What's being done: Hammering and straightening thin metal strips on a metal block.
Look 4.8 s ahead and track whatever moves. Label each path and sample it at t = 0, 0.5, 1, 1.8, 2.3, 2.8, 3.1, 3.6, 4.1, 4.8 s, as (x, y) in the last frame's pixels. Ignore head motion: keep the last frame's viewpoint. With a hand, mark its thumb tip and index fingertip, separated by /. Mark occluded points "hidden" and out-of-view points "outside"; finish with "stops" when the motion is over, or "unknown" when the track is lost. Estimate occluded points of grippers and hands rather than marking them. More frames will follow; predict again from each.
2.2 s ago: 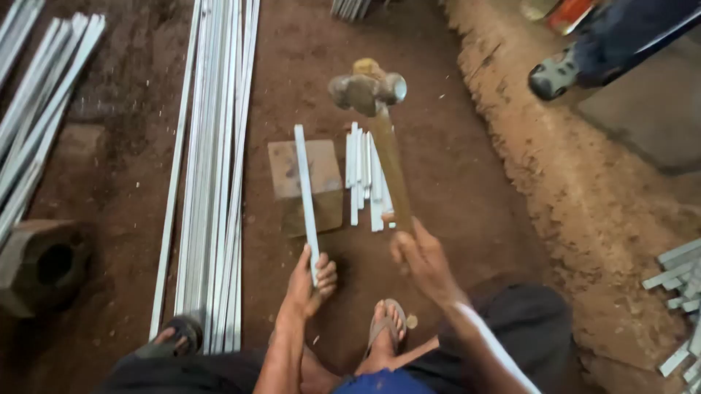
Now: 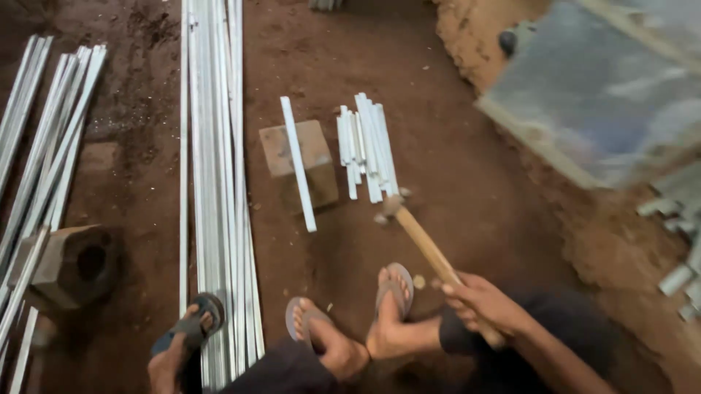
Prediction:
wooden-handled ball-peen hammer: (429, 254) (418, 297) (396, 302) (383, 317) (364, 330) (362, 328) (358, 331) (364, 327) (377, 304) (400, 354)
right hand: (448, 290)/(438, 288) (435, 352)/(426, 342) (408, 340)/(402, 335) (406, 356)/(400, 353) (380, 366)/(381, 368) (387, 373)/(382, 370) (386, 378)/(379, 371) (387, 374)/(382, 367) (399, 370)/(391, 356) outside

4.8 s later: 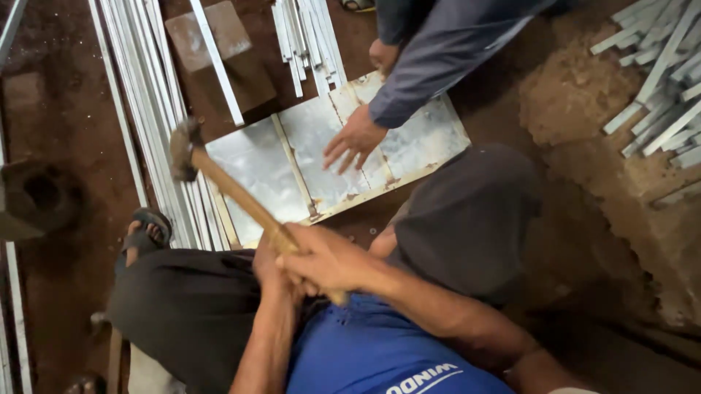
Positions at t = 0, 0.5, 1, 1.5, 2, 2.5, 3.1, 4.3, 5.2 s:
wooden-handled ball-peen hammer: (246, 205) (249, 193) (264, 190) (269, 197) (279, 198) (306, 189) (310, 191) (300, 163) (201, 27)
longer flat metal strip: (217, 57) (217, 57) (217, 57) (217, 57) (217, 57) (217, 57) (217, 57) (152, 69) (172, 92)
left hand: (272, 229)/(288, 234) (274, 274)/(265, 268) (250, 265)/(244, 260) (235, 243)/(218, 245) (212, 205)/(223, 207) (234, 187)/(245, 189) (191, 140)/(196, 155) (162, 106)/(179, 117) (192, 134)/(202, 164)
right hand: (280, 262)/(282, 256) (294, 254)/(284, 241) (301, 245)/(293, 234) (306, 252)/(298, 241) (314, 257)/(303, 243) (327, 236)/(325, 231) (337, 254)/(324, 238) (318, 218)/(313, 207) (246, 100)/(238, 107)

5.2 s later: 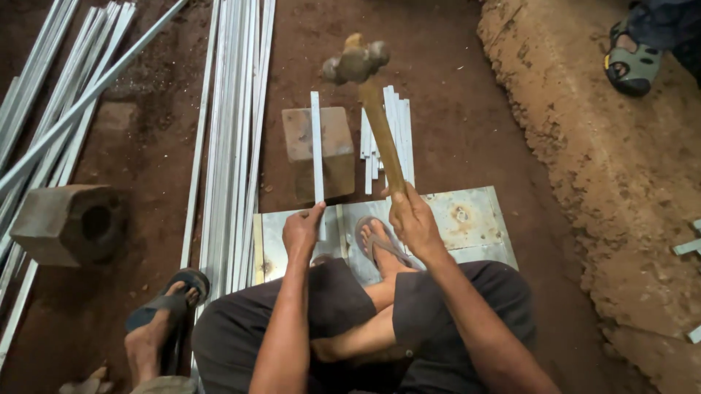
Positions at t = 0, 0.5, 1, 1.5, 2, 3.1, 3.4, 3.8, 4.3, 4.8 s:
wooden-handled ball-peen hammer: (381, 131) (360, 136) (368, 163) (373, 125) (355, 138) (379, 162) (378, 165) (381, 170) stops
longer flat metal strip: (318, 164) (319, 185) (315, 204) (321, 211) (325, 212) (307, 26) (333, 149) (330, 192) (321, 177) (324, 159)
left hand: (321, 203)/(316, 228) (322, 222)/(317, 242) (316, 230)/(328, 251) (323, 247)/(321, 256) (322, 249)/(316, 260) (325, 102)/(322, 100) (327, 185)/(336, 199) (316, 207)/(341, 201) (329, 174)/(340, 185) (326, 187)/(334, 196)
right hand: (397, 196)/(384, 198) (388, 195)/(381, 197) (387, 200)/(388, 206) (398, 185)/(383, 198) (383, 178)/(382, 195) (397, 201)/(401, 204) (396, 205)/(401, 209) (395, 207)/(401, 211) (393, 207)/(398, 209) (403, 213)/(398, 225)

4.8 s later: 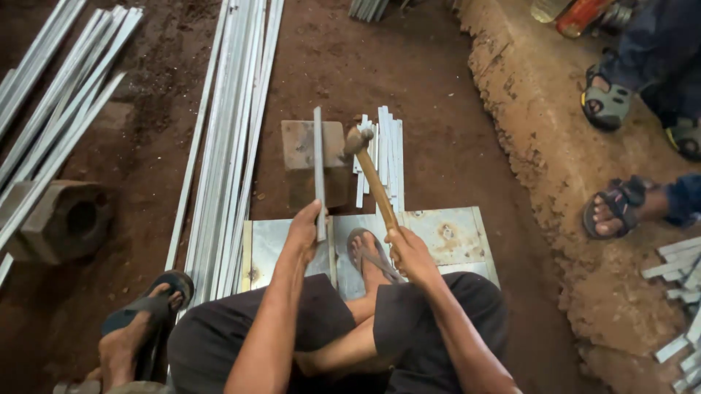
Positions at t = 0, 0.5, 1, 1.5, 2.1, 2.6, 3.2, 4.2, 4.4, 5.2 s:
wooden-handled ball-peen hammer: (376, 186) (352, 156) (361, 139) (366, 181) (394, 115) (388, 117) (374, 114) (358, 164) (372, 153) (359, 145)
longer flat metal strip: (319, 173) (322, 182) (321, 189) (319, 184) (321, 198) (322, 206) (320, 214) (316, 213) (314, 217) (310, 221)
left hand: (318, 201)/(325, 211) (326, 205)/(318, 219) (325, 225)/(320, 240) (316, 208)/(326, 222) (324, 240)/(318, 256) (324, 246)/(317, 257) (324, 254)/(317, 264) (309, 277)/(304, 273) (311, 277)/(318, 279) (301, 277)/(313, 289)
right hand: (392, 231)/(387, 243) (384, 205)/(382, 200) (384, 186)/(382, 188) (376, 222)/(380, 222) (410, 186)/(394, 194) (399, 177)/(392, 195) (391, 168)/(387, 188) (379, 196)/(386, 200) (391, 197)/(391, 215) (377, 199)/(378, 205)

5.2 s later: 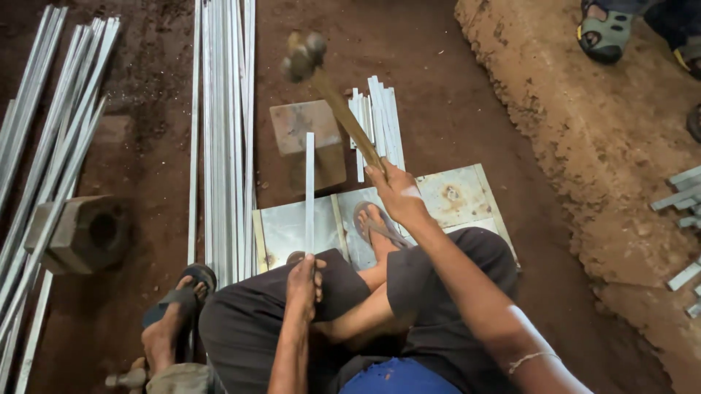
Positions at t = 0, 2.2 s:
wooden-handled ball-peen hammer: (345, 118) (358, 291)
left hand: (308, 256)/(322, 266) (328, 303)/(340, 297)
right hand: (369, 170)/(372, 177) (632, 227)/(630, 215)

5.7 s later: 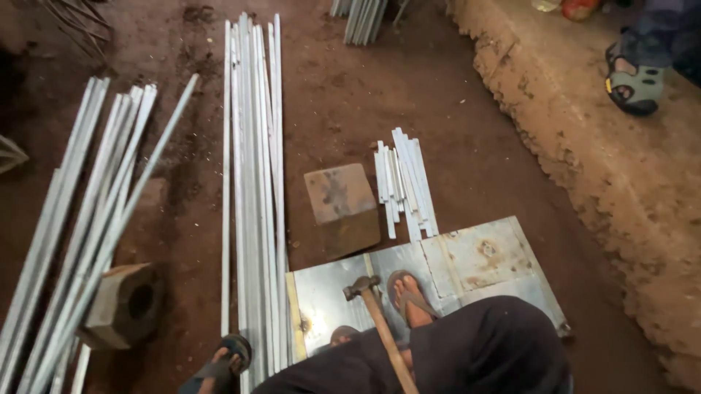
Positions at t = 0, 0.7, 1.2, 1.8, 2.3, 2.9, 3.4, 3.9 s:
wooden-handled ball-peen hammer: (383, 331) (383, 331) (383, 331) (383, 331) (381, 305) (417, 156) (373, 133) (365, 157)
short flat metal strip: hidden hidden (545, 217) (332, 216) (333, 207) (329, 192) (335, 199) (333, 208)
right hand: (516, 360)/(520, 350) (539, 390)/(541, 385) (536, 278)/(526, 274) (374, 275)/(380, 273) (385, 323)/(387, 326) (428, 239)/(422, 222) (392, 197)/(391, 200) (396, 208)/(400, 213)

